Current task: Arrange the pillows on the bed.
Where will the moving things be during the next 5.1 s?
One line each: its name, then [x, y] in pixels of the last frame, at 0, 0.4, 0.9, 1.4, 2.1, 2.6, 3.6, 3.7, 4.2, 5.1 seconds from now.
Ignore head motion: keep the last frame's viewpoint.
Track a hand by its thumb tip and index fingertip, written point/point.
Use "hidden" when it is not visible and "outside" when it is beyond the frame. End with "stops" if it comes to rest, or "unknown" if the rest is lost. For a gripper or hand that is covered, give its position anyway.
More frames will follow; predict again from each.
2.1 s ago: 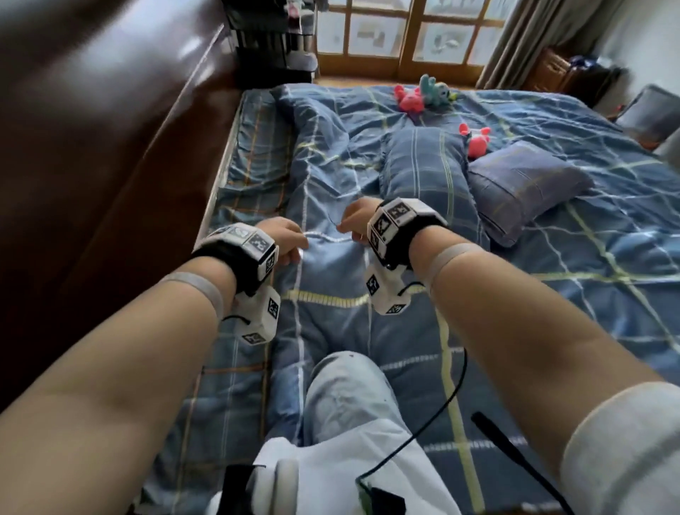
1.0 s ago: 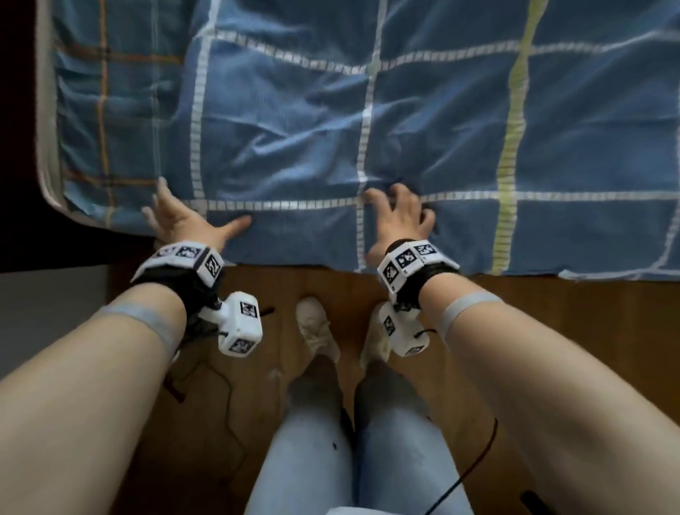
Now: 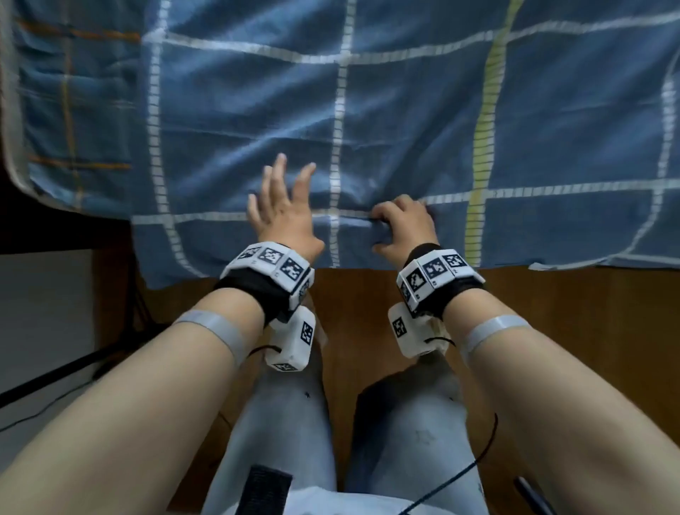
blue checked quilt: [404, 122] [498, 143] [522, 145] [577, 134] outside outside outside outside outside outside
left hand: [315, 239]/[312, 163] [473, 259]/[471, 176] [462, 211]/[454, 196] [524, 247]/[531, 226] outside outside outside outside outside outside
right hand: [375, 246]/[372, 216] [560, 253]/[572, 183] [578, 216]/[574, 201] [581, 253]/[575, 234] outside outside outside outside outside outside

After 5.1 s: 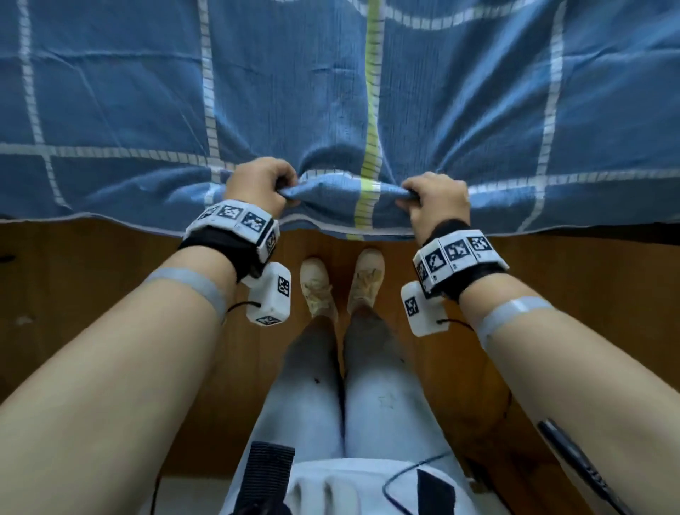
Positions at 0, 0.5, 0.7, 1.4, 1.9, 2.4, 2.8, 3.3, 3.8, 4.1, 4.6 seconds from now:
blue checked quilt: [340, 106] [419, 95] [419, 95] [533, 120] [653, 117] outside outside outside stops
left hand: [293, 201]/[296, 189] [441, 201]/[441, 150] [543, 210]/[541, 152] [558, 214]/[555, 200] [661, 229]/[651, 195] outside outside outside outside unknown
right hand: [400, 195]/[400, 187] [507, 206]/[524, 154] [585, 205]/[626, 145] [678, 190]/[662, 202] outside outside outside outside outside unknown

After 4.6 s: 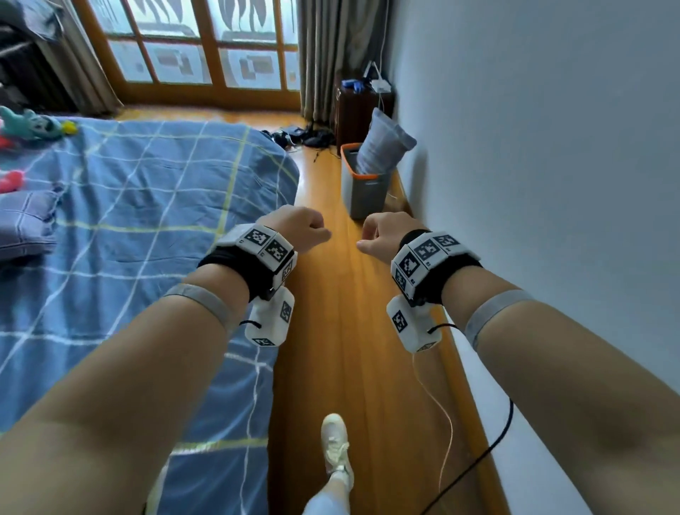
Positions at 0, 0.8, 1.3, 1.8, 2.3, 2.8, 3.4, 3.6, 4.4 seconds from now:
blue checked quilt: [127, 244] [127, 244] [127, 244] [127, 244] [127, 244] [127, 244] [215, 142] [218, 144] [195, 121]
left hand: [328, 230]/[315, 242] [349, 80]/[343, 87] [292, 55]/[288, 57] [262, 47]/[259, 53] [221, 57]/[223, 59] [233, 91]/[236, 90] [253, 137]/[253, 142] [254, 136]/[252, 139] [236, 116]/[233, 121]
right hand: [354, 241]/[362, 238] [357, 77]/[359, 79] [299, 50]/[301, 51] [266, 43]/[269, 46] [221, 52]/[223, 54] [222, 86]/[221, 88] [233, 134]/[229, 138] [230, 134]/[231, 138] [215, 114]/[214, 120]

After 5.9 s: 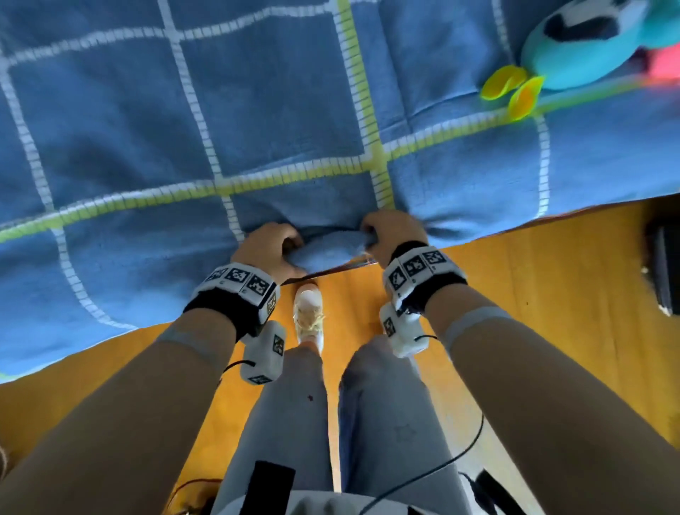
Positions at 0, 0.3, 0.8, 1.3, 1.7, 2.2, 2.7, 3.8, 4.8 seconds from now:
blue checked quilt: [297, 127] [420, 116] [474, 149] [456, 141] [497, 128] outside outside outside outside
left hand: [307, 270]/[302, 247] [449, 241]/[430, 204] [440, 232]/[428, 197] [430, 219]/[429, 211] [498, 217]/[484, 210] outside outside outside outside
right hand: [369, 240]/[361, 232] [481, 229]/[464, 188] [532, 215]/[513, 161] [571, 180]/[546, 171] [568, 210]/[554, 189] outside outside outside outside

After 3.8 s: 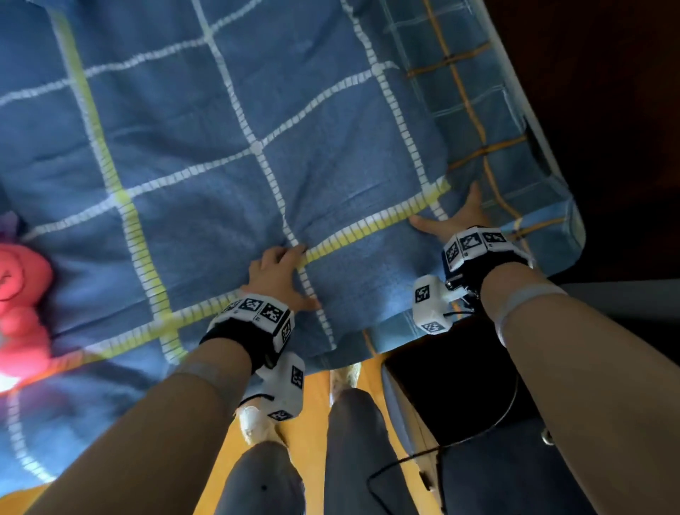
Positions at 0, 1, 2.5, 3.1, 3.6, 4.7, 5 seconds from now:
blue checked quilt: [223, 181] outside stops
left hand: [319, 303]/[299, 244] [272, 389]/[268, 312] [249, 397]/[249, 344] outside [22, 176]/outside [74, 175]/[21, 154] outside
right hand: [404, 216]/[472, 183] [448, 290]/[482, 237] [312, 357]/[296, 317] [72, 215]/[105, 234] [65, 126]/[83, 136] [99, 50]/[132, 63] [196, 144]/[219, 158]

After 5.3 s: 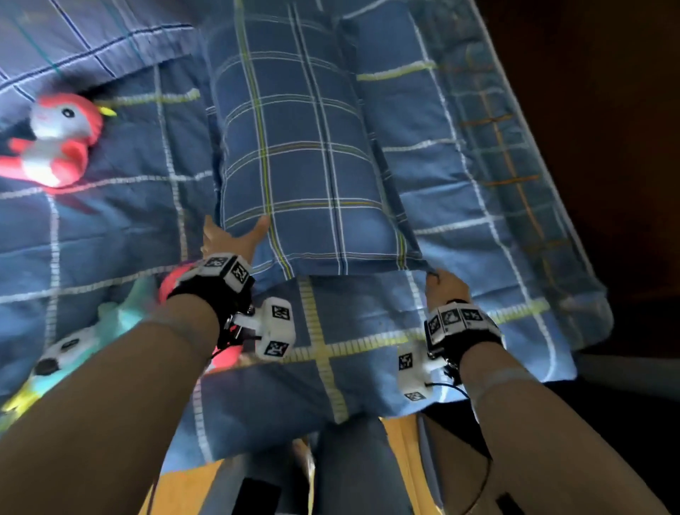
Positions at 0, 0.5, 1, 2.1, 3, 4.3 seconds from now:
blue plaid pillow: [297, 138] [364, 176] [347, 246] [362, 304] [365, 329] [350, 300]
left hand: [265, 218]/[206, 218] [350, 279]/[330, 278] [339, 342]/[292, 337] [360, 356]/[345, 347] [293, 298]/[298, 297] [267, 231]/[286, 249]
right hand: [432, 273]/[430, 285] [499, 306]/[496, 299] [461, 260]/[454, 258] [436, 276]/[438, 277] [417, 275]/[411, 270] [374, 206]/[364, 211]

